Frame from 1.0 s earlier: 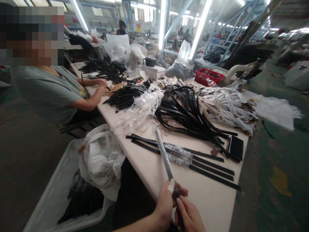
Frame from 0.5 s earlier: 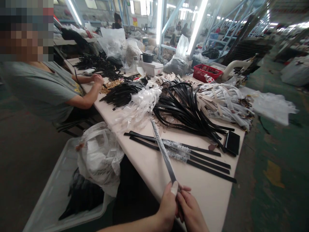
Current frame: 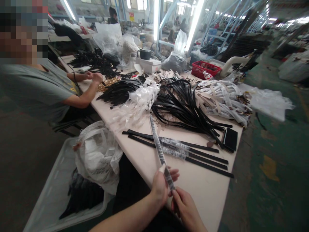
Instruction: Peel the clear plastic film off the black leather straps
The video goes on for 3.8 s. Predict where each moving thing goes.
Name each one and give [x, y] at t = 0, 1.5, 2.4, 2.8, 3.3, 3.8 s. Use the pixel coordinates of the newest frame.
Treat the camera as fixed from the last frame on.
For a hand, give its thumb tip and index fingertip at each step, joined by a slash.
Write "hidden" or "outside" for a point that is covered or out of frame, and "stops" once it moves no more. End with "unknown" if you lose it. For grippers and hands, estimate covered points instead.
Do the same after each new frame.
black leather strap: [172, 188] [178, 195] [164, 198] [162, 171] [182, 142] [173, 142]
clear plastic sleeve: [161, 153] [162, 147] [162, 194] [166, 178] [176, 142] [174, 142]
left hand: [168, 168]/[170, 171] [172, 171]/[175, 178] [171, 137]/[169, 147] [176, 146]/[173, 155] [166, 141]/[168, 138] [168, 146]/[170, 137]
right hand: [173, 188]/[170, 199] [172, 153]/[170, 159] [171, 126]/[168, 127] [210, 126]/[207, 127] [256, 148]/[256, 147] [200, 124]/[201, 123]

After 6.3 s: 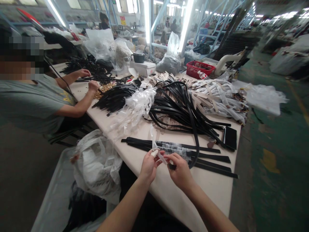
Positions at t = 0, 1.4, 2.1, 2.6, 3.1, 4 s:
black leather strap: [197, 140] [200, 149] [203, 157] [202, 158] [202, 159] [202, 164]
clear plastic sleeve: [155, 146] [162, 150] [162, 153] [161, 152] [160, 153] [161, 155]
left hand: [158, 151]/[158, 150] [168, 167]/[170, 168] [171, 162]/[170, 164] [171, 162]/[171, 163] [169, 161]/[170, 166] [171, 165]/[177, 172]
right hand: [169, 165]/[163, 158] [169, 170]/[169, 175] [180, 173]/[174, 177] [175, 171]/[172, 178] [175, 172]/[171, 177] [173, 174]/[169, 181]

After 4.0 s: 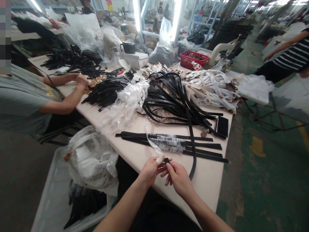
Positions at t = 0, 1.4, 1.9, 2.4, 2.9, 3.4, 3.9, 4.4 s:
black leather strap: [194, 151] [188, 168] [174, 188] [163, 180] [158, 187] [169, 190] [169, 189] [166, 190]
clear plastic sleeve: [154, 146] [150, 143] [147, 148] [141, 145] [135, 153] [152, 154] [152, 152] [147, 153]
left hand: [165, 155]/[171, 161] [159, 161]/[167, 164] [155, 166]/[161, 173] [146, 155]/[156, 160] [138, 168]/[151, 166] [155, 171]/[160, 181] [152, 165]/[155, 175] [154, 177]/[155, 187]
right hand: [166, 163]/[163, 170] [161, 170]/[161, 181] [157, 174]/[155, 182] [154, 176]/[151, 180] [151, 185]/[151, 191] [162, 182]/[162, 192] [163, 180]/[162, 190] [161, 186]/[163, 200]

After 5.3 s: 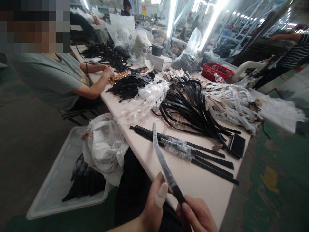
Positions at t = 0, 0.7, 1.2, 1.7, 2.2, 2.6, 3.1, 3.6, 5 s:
black leather strap: [182, 201] [179, 196] [195, 211] [192, 138] [176, 121] [172, 132] [168, 139] [169, 160] [183, 174]
clear plastic sleeve: [161, 156] [161, 152] [169, 162] [184, 134] [174, 112] [169, 120] [166, 127] [161, 134] [173, 157]
left hand: [166, 181]/[173, 184] [173, 176]/[179, 187] [186, 196]/[195, 190] [203, 132]/[203, 130] [179, 127]/[180, 133] [175, 144]/[177, 151] [172, 143]/[175, 147] [170, 145]/[172, 148] [171, 134]/[175, 139]
right hand: [182, 202]/[178, 216] [178, 200]/[176, 214] [193, 214]/[184, 219] [195, 184]/[182, 180] [177, 142]/[173, 147] [174, 153]/[171, 162] [172, 160]/[168, 167] [173, 163]/[167, 170] [172, 140]/[169, 149]

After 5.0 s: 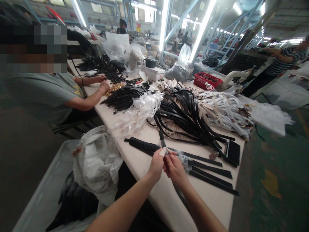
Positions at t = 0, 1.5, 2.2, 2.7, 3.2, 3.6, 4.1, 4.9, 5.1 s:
black leather strap: [180, 192] [180, 154] [177, 151] hidden hidden hidden hidden hidden hidden
clear plastic sleeve: [170, 171] [175, 152] [175, 152] hidden hidden hidden hidden hidden hidden
black leather strap: hidden hidden [189, 116] [211, 123] [236, 199] [196, 197] [204, 198] [202, 203] [201, 201]
clear plastic sleeve: hidden hidden hidden hidden [154, 132] [160, 143] [161, 146] [162, 148] [161, 150]
left hand: [167, 148]/[171, 152] [151, 149]/[153, 146] [162, 158]/[164, 149] unknown

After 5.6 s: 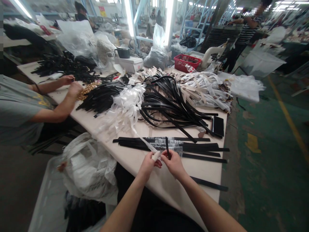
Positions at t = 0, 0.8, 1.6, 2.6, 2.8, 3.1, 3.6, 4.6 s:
black leather strap: [192, 179] [195, 180] [198, 185] [188, 184] [190, 183] [191, 185] [197, 193] [190, 201]
clear plastic sleeve: [151, 147] [149, 146] [148, 144] [156, 148] [140, 142] [148, 148] [149, 150] [155, 149]
left hand: [159, 154]/[161, 156] [159, 154]/[158, 155] [157, 151]/[157, 154] [161, 155]/[160, 162] [150, 149]/[150, 154] [155, 157]/[155, 165] [163, 164]/[163, 175] [171, 164]/[176, 170]
right hand: [162, 156]/[163, 157] [162, 156]/[163, 161] [165, 153]/[162, 160] [160, 162]/[158, 176] [160, 167]/[160, 173] [162, 169]/[162, 176] [173, 176]/[173, 186] [174, 179]/[174, 190]

